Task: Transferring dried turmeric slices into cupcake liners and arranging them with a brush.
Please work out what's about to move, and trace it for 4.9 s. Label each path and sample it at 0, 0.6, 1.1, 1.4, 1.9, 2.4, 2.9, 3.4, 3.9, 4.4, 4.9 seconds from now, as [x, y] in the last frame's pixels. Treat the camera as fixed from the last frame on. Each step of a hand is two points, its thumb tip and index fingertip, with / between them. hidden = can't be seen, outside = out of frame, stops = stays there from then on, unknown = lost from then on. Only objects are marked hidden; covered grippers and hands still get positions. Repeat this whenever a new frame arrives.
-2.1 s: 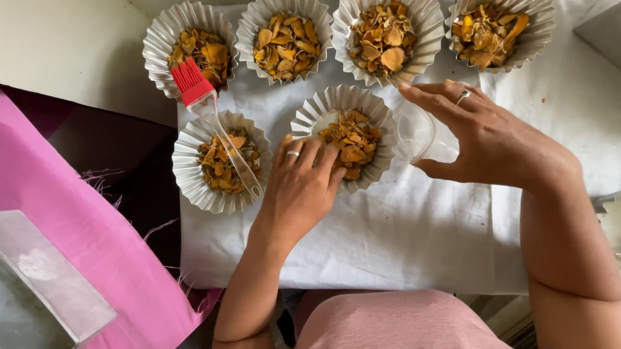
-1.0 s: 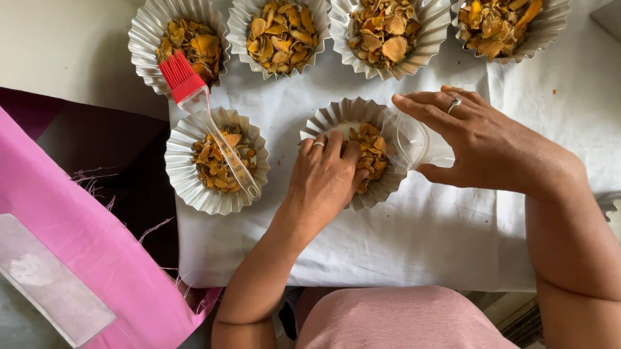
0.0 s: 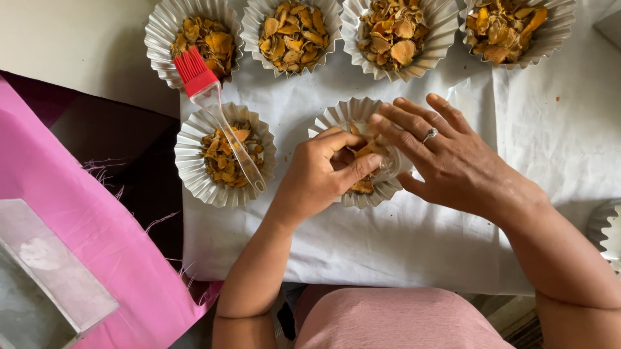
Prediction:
clear plastic zip bag: [396, 155] [408, 150] [398, 149] [401, 150] [456, 116] [436, 135] [432, 140] [423, 146] [393, 145] [393, 155] [401, 149]
bunch of dried turmeric slices: [365, 157] [380, 155] [366, 146] [374, 150] [461, 123] [446, 138] [443, 140] [434, 142] hidden hidden hidden
left hand: [379, 161]/[376, 150] [367, 162]/[388, 145] [405, 187]/[403, 161] [407, 180]/[408, 151] [392, 178]/[397, 144] [374, 176]/[372, 132] [387, 165]/[379, 145] [368, 157]/[351, 164] [365, 173]/[335, 181] [376, 166]/[364, 165] [372, 158]/[372, 144]
right hand: [394, 173]/[375, 118] [400, 184]/[398, 92] [390, 182]/[390, 108] [392, 184]/[386, 111] [442, 161]/[452, 60] [426, 172]/[423, 78] [427, 170]/[416, 86] [419, 175]/[410, 96] [395, 175]/[386, 108] [387, 173]/[375, 116] [391, 182]/[388, 103]

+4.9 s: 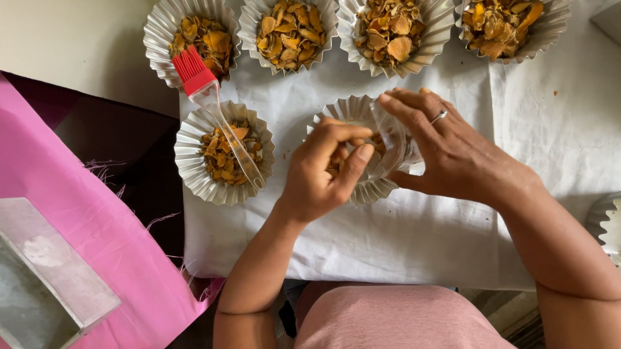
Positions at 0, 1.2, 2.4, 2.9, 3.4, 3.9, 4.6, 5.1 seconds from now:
clear plastic zip bag: [396, 143] [371, 118] [366, 124] [372, 124] [384, 127] [405, 123] [408, 135] [388, 122]
bunch of dried turmeric slices: hidden [368, 131] [367, 132] [382, 137] [403, 132] [431, 119] hidden hidden
left hand: [366, 152]/[367, 139] [351, 129]/[341, 127] [347, 135]/[338, 133] [344, 146]/[339, 132] [337, 141]/[342, 146] [366, 136]/[381, 101] [337, 181]/[342, 134] [323, 161]/[339, 143]
right hand: [387, 177]/[382, 98] [433, 110]/[425, 91] [431, 111]/[430, 111] [433, 105]/[446, 109] [438, 103]/[439, 102] [422, 192]/[446, 51] [403, 176]/[398, 93] [379, 159]/[370, 78]

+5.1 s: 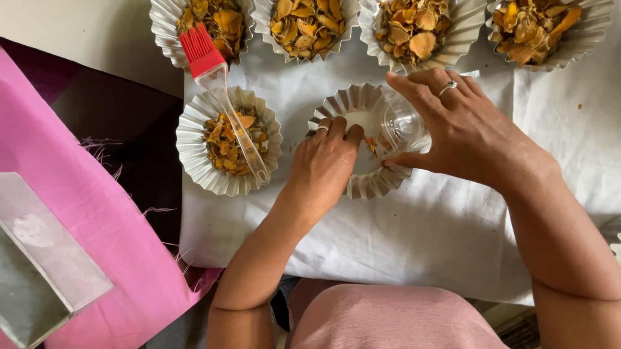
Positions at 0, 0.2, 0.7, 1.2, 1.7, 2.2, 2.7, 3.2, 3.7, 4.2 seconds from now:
clear plastic zip bag: [405, 124] [404, 116] [389, 126] [394, 124] [408, 124] [408, 130] [437, 86] [429, 96] [424, 102] [423, 105]
bunch of dried turmeric slices: hidden hidden hidden hidden hidden hidden [436, 86] [427, 94] [421, 101] [420, 103]
left hand: [330, 157]/[349, 141] [331, 146]/[351, 132] [368, 131]/[357, 105] [348, 150]/[355, 84] [390, 156]/[392, 118] [412, 201]/[404, 121] [373, 160]/[404, 138] [377, 173]/[366, 134] [363, 159]/[375, 148] [362, 159]/[376, 151]
right hand: [391, 162]/[391, 76] [391, 157]/[387, 67] [372, 162]/[371, 74] [378, 168]/[379, 74] [387, 164]/[388, 67] [390, 173]/[389, 73] [410, 144]/[439, 17] [407, 150]/[424, 36] [403, 153]/[413, 44] [401, 157]/[410, 47]

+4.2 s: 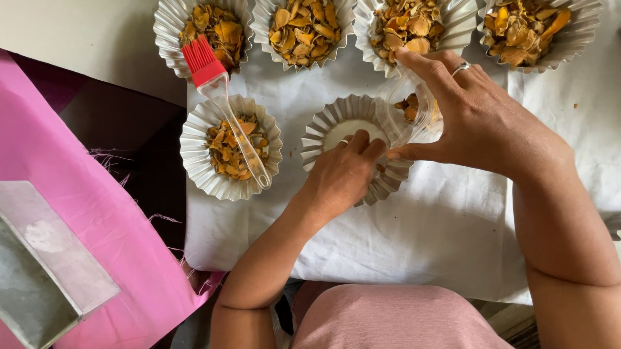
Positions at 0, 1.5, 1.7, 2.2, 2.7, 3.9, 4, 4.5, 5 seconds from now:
clear plastic zip bag: [414, 109] [436, 101] [435, 101] [429, 106] [423, 115] [410, 122] [410, 122] [405, 127] [404, 127]
bunch of dried turmeric slices: [411, 107] [433, 99] [432, 101] [428, 105] [420, 113] [406, 120] [405, 121] [397, 125] [396, 126]
left hand: [359, 162]/[373, 154] [351, 151]/[356, 148] [332, 155]/[354, 141] [335, 173]/[355, 166] [351, 165]/[353, 163] [340, 173]/[353, 160] [340, 169]/[353, 158] [355, 139]/[357, 135] [343, 161]/[340, 150]
right hand: [395, 159]/[400, 53] [414, 155]/[431, 42] [412, 156]/[430, 42] [409, 157]/[422, 47] [402, 166]/[409, 56] [397, 175]/[397, 65] [397, 174]/[396, 66] [393, 176]/[387, 74] [392, 176]/[386, 75]

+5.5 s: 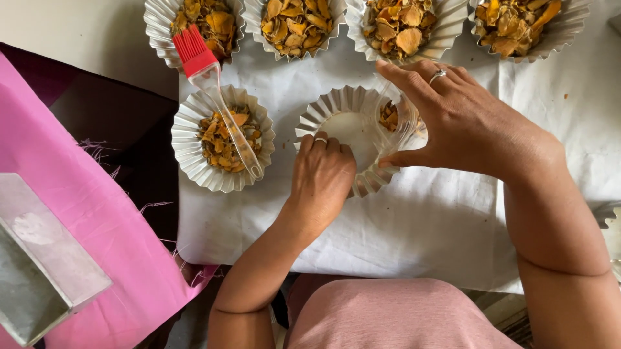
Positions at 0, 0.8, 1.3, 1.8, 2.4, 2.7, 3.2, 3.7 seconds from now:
clear plastic zip bag: [398, 118] [400, 121] [404, 132] [397, 133] [378, 147] [378, 149] [384, 151] outside
bunch of dried turmeric slices: [391, 116] [390, 118] [414, 136] [408, 151] [385, 165] [385, 165] [390, 166] outside
left hand: [324, 163]/[334, 174] [372, 132]/[367, 118] [369, 152]/[374, 124] [367, 136]/[353, 113] [365, 135]/[359, 142] [369, 138]/[360, 140] [356, 140]/[337, 152] [370, 153]/[357, 142]
right hand: [386, 168]/[380, 64] [384, 169]/[376, 65] [411, 174]/[397, 53] [418, 100]/[385, 93] [382, 119]/[379, 114] [381, 128]/[385, 105] [394, 117]/[398, 106] [601, 112]/[596, 135]

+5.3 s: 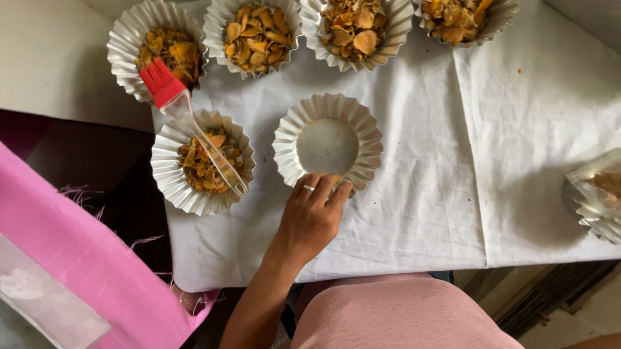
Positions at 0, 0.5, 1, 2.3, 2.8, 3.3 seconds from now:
fluted metal tin: [327, 145] [414, 138] [434, 120] stops
fluted metal tin: hidden hidden [386, 143] [305, 134] stops
left hand: [343, 192]/[347, 186] [405, 183]/[407, 188] [348, 217]/[345, 217] [387, 200]/[390, 195] [395, 176]/[394, 168] [352, 223]/[336, 196]

